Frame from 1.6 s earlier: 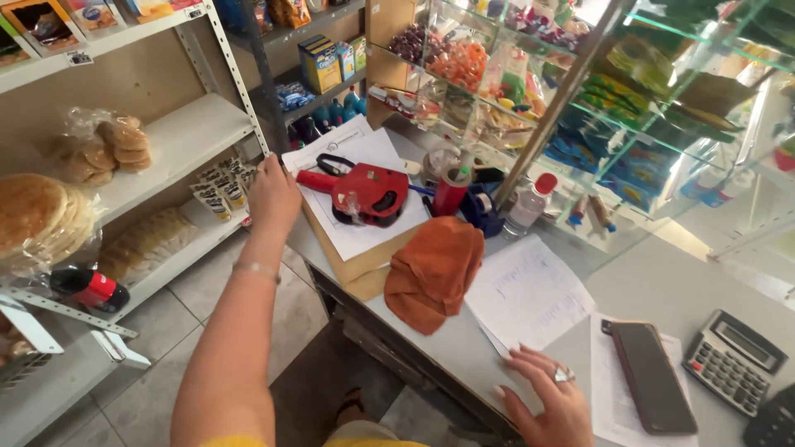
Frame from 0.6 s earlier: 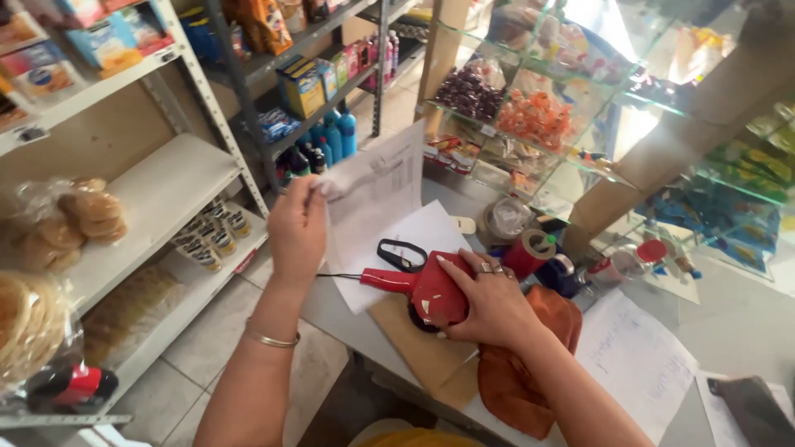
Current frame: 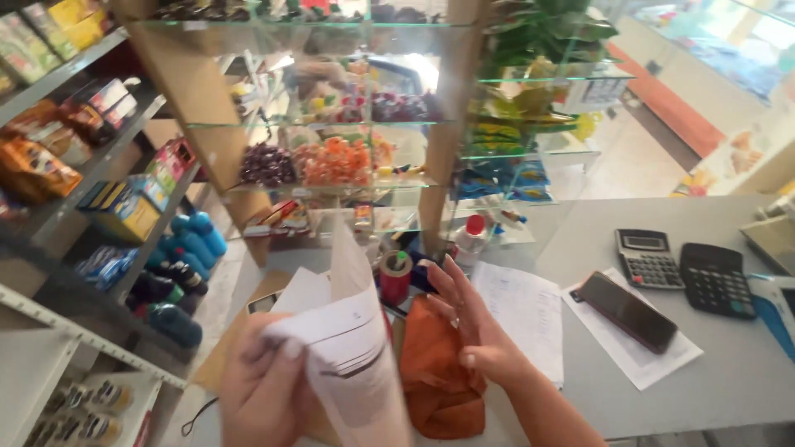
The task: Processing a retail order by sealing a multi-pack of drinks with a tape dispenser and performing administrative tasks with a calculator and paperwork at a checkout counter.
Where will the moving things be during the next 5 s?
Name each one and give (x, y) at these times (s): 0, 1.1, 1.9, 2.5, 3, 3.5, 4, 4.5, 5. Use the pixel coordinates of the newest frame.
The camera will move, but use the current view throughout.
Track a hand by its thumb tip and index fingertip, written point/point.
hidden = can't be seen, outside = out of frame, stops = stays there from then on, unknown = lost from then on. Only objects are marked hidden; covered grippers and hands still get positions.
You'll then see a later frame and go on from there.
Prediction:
printed invoice sheet: (350, 354) (509, 347) (519, 372) (519, 378) (524, 376) (544, 377) (545, 374) (541, 376) (538, 377)
left hand: (292, 346)/(292, 331) (476, 333)/(469, 321) (482, 351)/(491, 346) (479, 358)/(491, 353) (487, 357)/(495, 350) (500, 352)/(509, 347) (503, 347)/(515, 350) (497, 347)/(509, 344) (493, 349)/(504, 346)
right hand: (458, 354)/(442, 264) (571, 382)/(577, 368) (580, 406)/(575, 393) (578, 406)/(575, 392) (582, 406)/(580, 393) (602, 387)/(597, 369) (602, 378)/(597, 362) (598, 379)/(594, 363) (595, 382)/(591, 367)

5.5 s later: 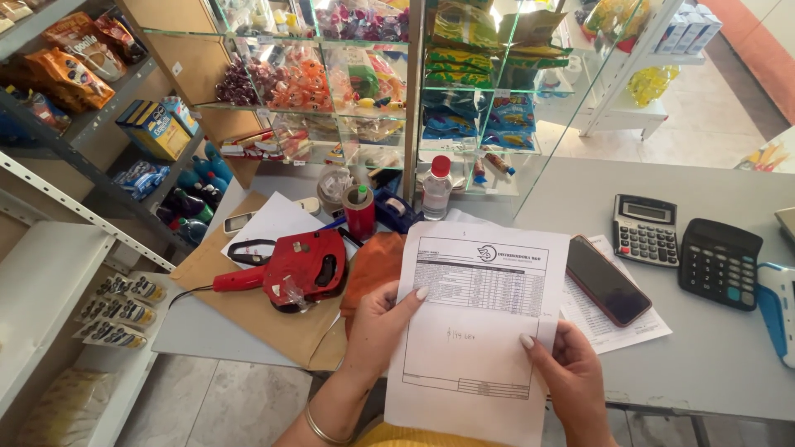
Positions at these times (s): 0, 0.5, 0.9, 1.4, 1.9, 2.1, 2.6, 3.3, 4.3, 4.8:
printed invoice sheet: (477, 330) (471, 330) (462, 330) (460, 330) (459, 326) (453, 324) (465, 337) (500, 320) (508, 327) (508, 328)
left hand: (424, 291)/(433, 284) (422, 292)/(431, 286) (416, 290)/(425, 281) (415, 289)/(424, 278) (416, 288)/(425, 279) (412, 288)/(419, 283) (424, 313)/(424, 296) (448, 313)/(445, 315) (455, 316)/(442, 344) (457, 317)/(439, 345)
right hand: (529, 340)/(532, 329) (494, 338)/(496, 311) (489, 330)/(490, 300) (496, 329)/(499, 298) (496, 325)/(498, 297) (507, 328)/(506, 302) (582, 373)/(594, 349) (658, 332)/(665, 307) (655, 264)/(649, 245) (658, 265)/(652, 245)

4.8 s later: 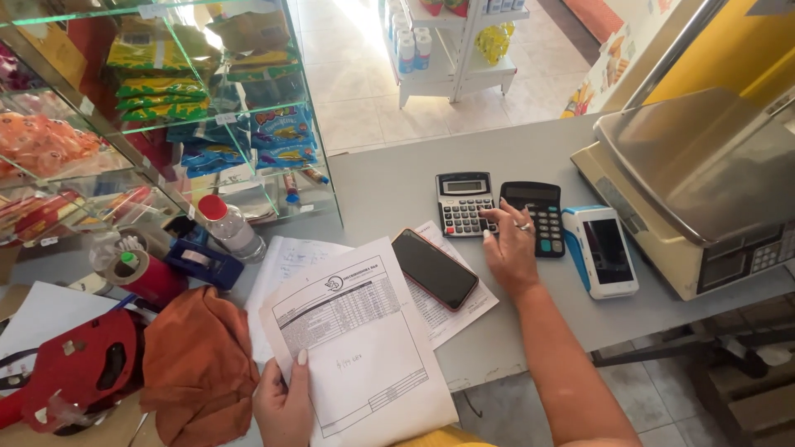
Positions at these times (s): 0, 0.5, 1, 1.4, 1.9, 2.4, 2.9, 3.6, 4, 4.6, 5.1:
printed invoice sheet: (358, 348) (358, 351) (358, 351) (356, 353) (356, 351) (359, 350) (357, 351) (353, 347) (384, 298) stops
left hand: (301, 356)/(284, 395) (303, 356)/(285, 394) (302, 357)/(289, 393) (300, 358)/(282, 397) (300, 357)/(296, 385) (302, 356)/(292, 390) (299, 356)/(288, 391) (292, 348)/(300, 364) (323, 312)/(300, 299) (318, 390)/(298, 367) outside/(54, 407)
right hand: (485, 237)/(477, 218) (471, 241)/(467, 217) (493, 233)/(486, 213) (486, 235)/(480, 219) (477, 245)/(463, 231) (468, 243)/(458, 224) (499, 236)/(488, 224) (494, 231)/(486, 218) (488, 236)/(483, 221) (484, 233)/(475, 218) (500, 285)/(502, 263)

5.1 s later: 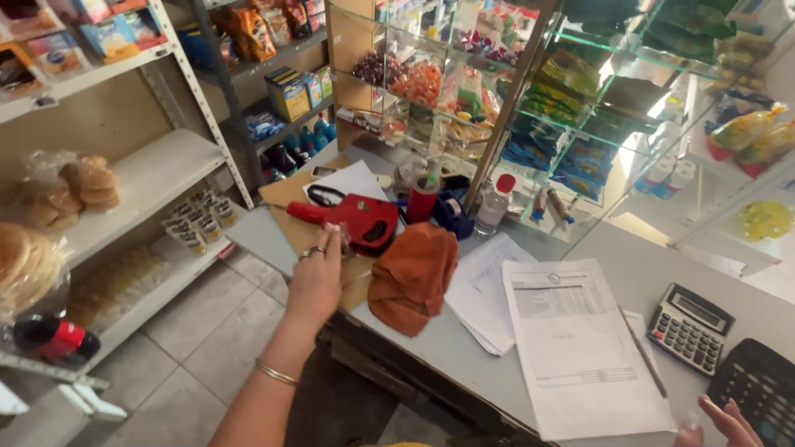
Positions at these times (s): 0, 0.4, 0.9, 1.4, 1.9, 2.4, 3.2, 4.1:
red price label gun: (363, 223) (361, 230) (367, 225) (454, 280) (510, 366) outside outside (499, 406)
left hand: (332, 264)/(341, 227) (312, 233)/(332, 202) (336, 228)/(336, 209) (412, 323)/(414, 296) (461, 375)/(460, 352) (562, 421)/outside outside (466, 350)/(492, 342)
right hand: (688, 415)/(704, 398) (570, 407)/(576, 389) (526, 407)/(521, 394) (435, 345)/(502, 305) (508, 404)/(569, 381) outside outside outside/(488, 420)

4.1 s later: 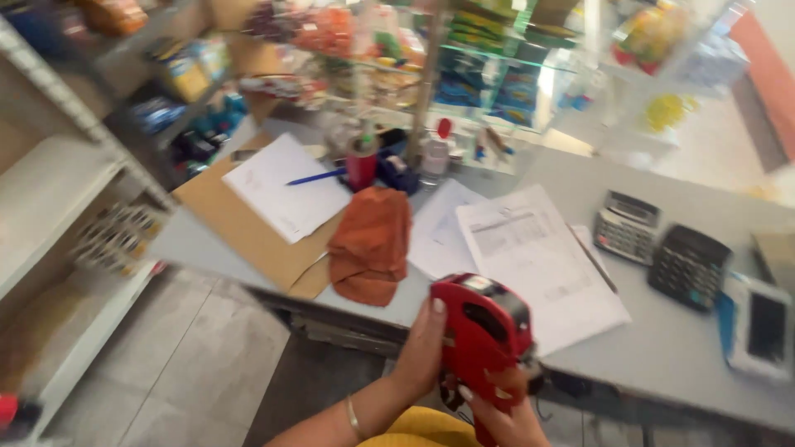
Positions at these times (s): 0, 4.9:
red price label gun: (484, 341) outside
left hand: (445, 300)/(467, 286) outside
right hand: (470, 391)/(476, 355) outside

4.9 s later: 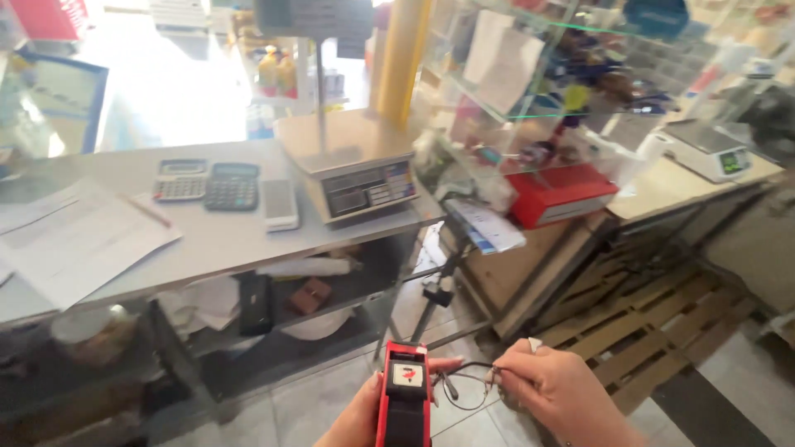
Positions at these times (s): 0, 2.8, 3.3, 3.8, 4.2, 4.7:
red price label gun: (405, 404) (357, 393) (422, 389) (460, 413) outside outside
left hand: (380, 373)/(443, 367) (354, 361)/(411, 360) (385, 342)/(434, 362) (449, 375)/(479, 363) (546, 446)/(532, 435) outside

